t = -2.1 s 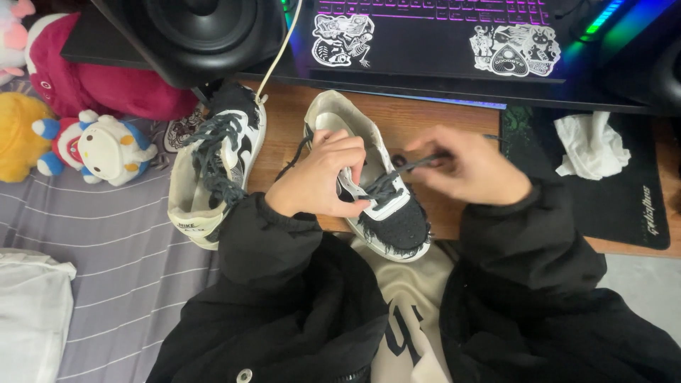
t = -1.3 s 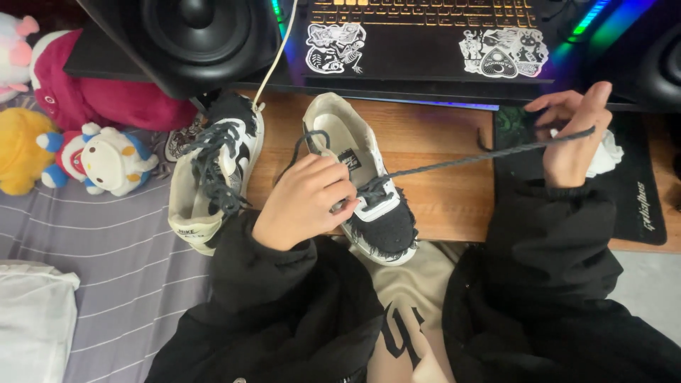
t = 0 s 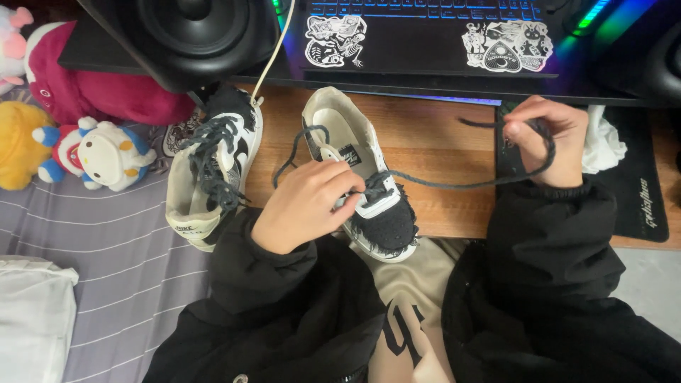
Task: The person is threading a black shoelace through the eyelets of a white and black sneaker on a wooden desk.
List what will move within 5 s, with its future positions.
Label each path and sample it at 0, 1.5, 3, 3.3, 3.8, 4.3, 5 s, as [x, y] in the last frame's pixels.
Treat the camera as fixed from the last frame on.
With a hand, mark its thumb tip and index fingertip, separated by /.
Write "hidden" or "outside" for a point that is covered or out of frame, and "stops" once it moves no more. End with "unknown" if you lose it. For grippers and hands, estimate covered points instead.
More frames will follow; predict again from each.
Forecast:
left hand: [358, 192]/[355, 192] [373, 178]/[364, 183] [381, 166]/[366, 174] [380, 164]/[367, 174] [376, 161]/[364, 173] [376, 160]/[367, 166] [379, 162]/[372, 165]
right hand: [502, 123]/[507, 122] [615, 101]/[608, 90] [396, 144]/[398, 136] [392, 160]/[389, 151] [388, 154]/[389, 149] [383, 157]/[384, 153] [384, 181]/[359, 149]

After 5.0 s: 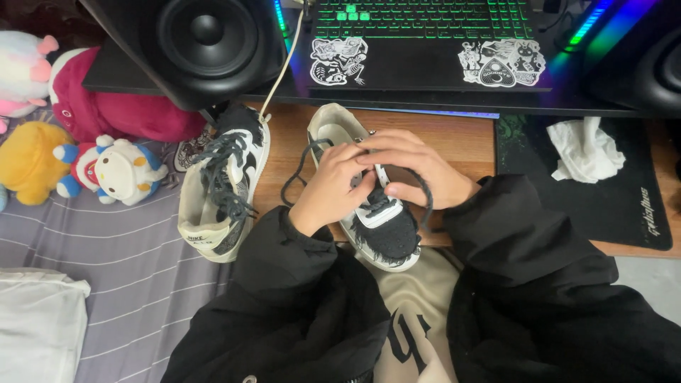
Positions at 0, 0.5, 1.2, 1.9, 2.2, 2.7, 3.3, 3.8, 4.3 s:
black shoelace: [421, 189] [406, 177] [383, 168] [332, 166] [354, 169] [368, 177] [345, 159] stops
white and black sneaker, fully laced: [223, 183] [223, 183] [221, 180] [213, 182] [207, 187] stops
left hand: [380, 173]/[372, 176] [350, 169]/[351, 177] [291, 143]/[290, 158] [150, 145]/[163, 163] [337, 155]/[314, 147] [359, 161]/[348, 168] [294, 145]/[292, 155] [263, 139]/[261, 148] [266, 139]/[264, 150]
right hand: [383, 190]/[359, 160] [383, 179]/[364, 156] [386, 188]/[368, 157] [384, 180]/[370, 156] [383, 179]/[368, 155] [383, 178]/[371, 157] [386, 178]/[386, 174] [391, 168]/[384, 167] [391, 169]/[386, 167]

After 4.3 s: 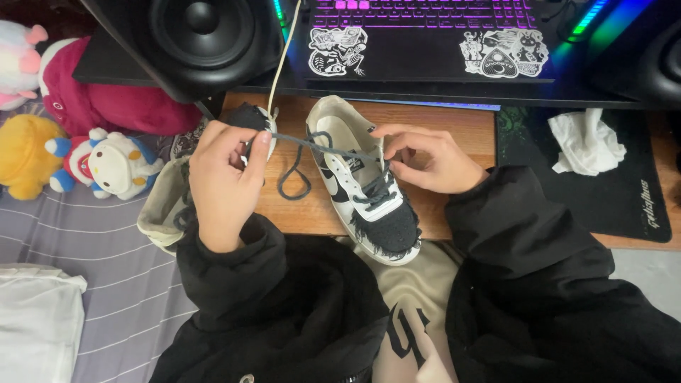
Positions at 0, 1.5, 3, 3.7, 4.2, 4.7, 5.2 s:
black shoelace: [340, 153] [393, 157] [376, 164] [359, 218] [346, 207] [337, 199] [338, 212]
left hand: [264, 132]/[262, 143] [307, 161]/[307, 125] [286, 168]/[299, 162] [326, 206]/[351, 195] [311, 191]/[321, 180] [290, 178]/[292, 173] [306, 183]/[306, 181]
right hand: [391, 162]/[386, 161] [567, 96]/[538, 111] [443, 156]/[439, 176] [342, 191]/[354, 180] [351, 191]/[361, 188] [350, 189]/[360, 189] [344, 184]/[357, 184]

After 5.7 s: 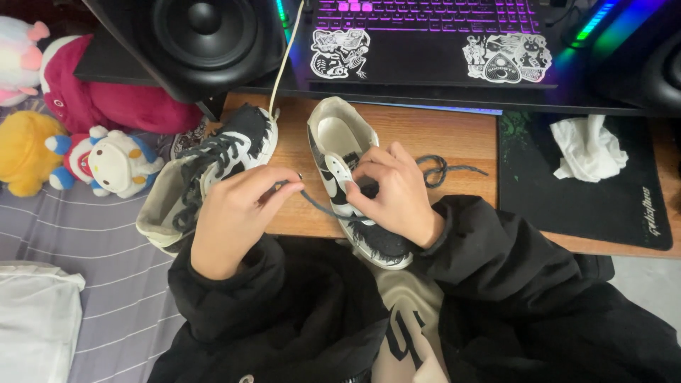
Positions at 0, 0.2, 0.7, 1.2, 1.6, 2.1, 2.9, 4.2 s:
black shoelace: [336, 215] [335, 214] [323, 185] [337, 211] [346, 213] [341, 214] [345, 211] [356, 205]
left hand: [297, 184]/[300, 181] [291, 183]/[294, 180] [283, 178]/[303, 171] [317, 170]/[331, 169] [332, 178]/[342, 179] [331, 177]/[334, 180] [341, 187]/[346, 176] [343, 183]/[338, 189]
right hand: [345, 183]/[356, 184] [345, 184]/[355, 182] [353, 191]/[366, 193] [344, 184]/[357, 187] [346, 182]/[354, 182] [354, 187]/[355, 181] [355, 192]/[355, 181] [360, 182]/[353, 177]

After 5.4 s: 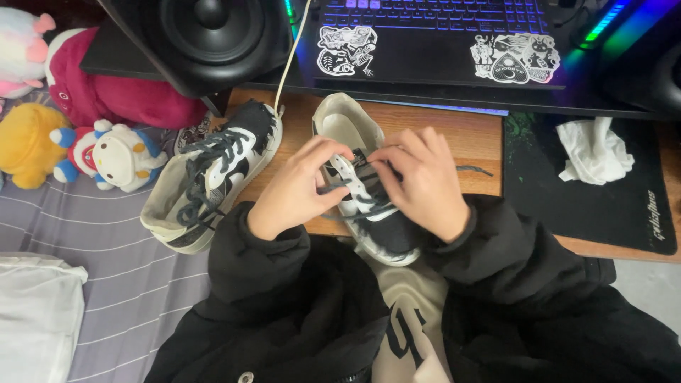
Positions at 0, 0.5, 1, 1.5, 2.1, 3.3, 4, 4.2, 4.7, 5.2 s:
white and black sneaker, partly laced: [366, 182] [372, 177] [378, 169] [377, 166] [370, 174] [363, 183] [356, 188] stops
black shoelace: [364, 181] [383, 176] [399, 159] [401, 159] [407, 156] [425, 163] [424, 175] [414, 169] [388, 181] [392, 178]
left hand: [344, 190]/[352, 158] [338, 189]/[363, 152] [333, 176]/[364, 150] [356, 167]/[358, 158] [337, 168]/[349, 164] [341, 195]/[338, 190] [340, 201]/[332, 187] [345, 200]/[342, 185] [335, 190]/[330, 192] [328, 188]/[324, 199]
right hand: [374, 163]/[376, 162] [404, 149]/[398, 150] [442, 128]/[432, 131] [444, 130]/[435, 131] [491, 104]/[485, 106] [653, 98]/[637, 96] [668, 104]/[650, 101] [616, 90]/[630, 65] [397, 183]/[400, 177] [417, 175]/[413, 164]

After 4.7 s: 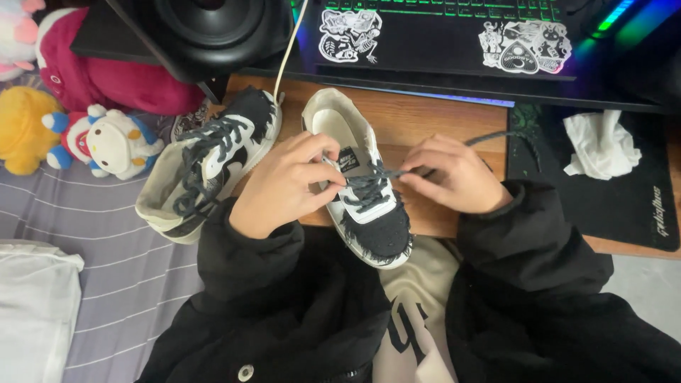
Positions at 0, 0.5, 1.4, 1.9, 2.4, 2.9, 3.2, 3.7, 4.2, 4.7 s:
black shoelace: [392, 174] [396, 172] [400, 169] [410, 164] [426, 168] [427, 176] [429, 177] [414, 173] stops
left hand: [337, 183]/[332, 185] [330, 181]/[326, 192] [371, 191]/[360, 178] [361, 187]/[352, 180] [361, 166]/[349, 169] [379, 155]/[355, 162] [373, 161]/[353, 164] [369, 156]/[352, 162] [368, 162]/[353, 160] [371, 160]/[358, 159]
right hand: [401, 176]/[404, 170] [421, 169]/[418, 157] [426, 149]/[420, 149] [466, 129]/[469, 122] [602, 117]/[549, 101] [470, 134]/[467, 145] [443, 141]/[450, 122] [380, 154]/[374, 146] [388, 152]/[395, 139] [377, 157]/[376, 147]

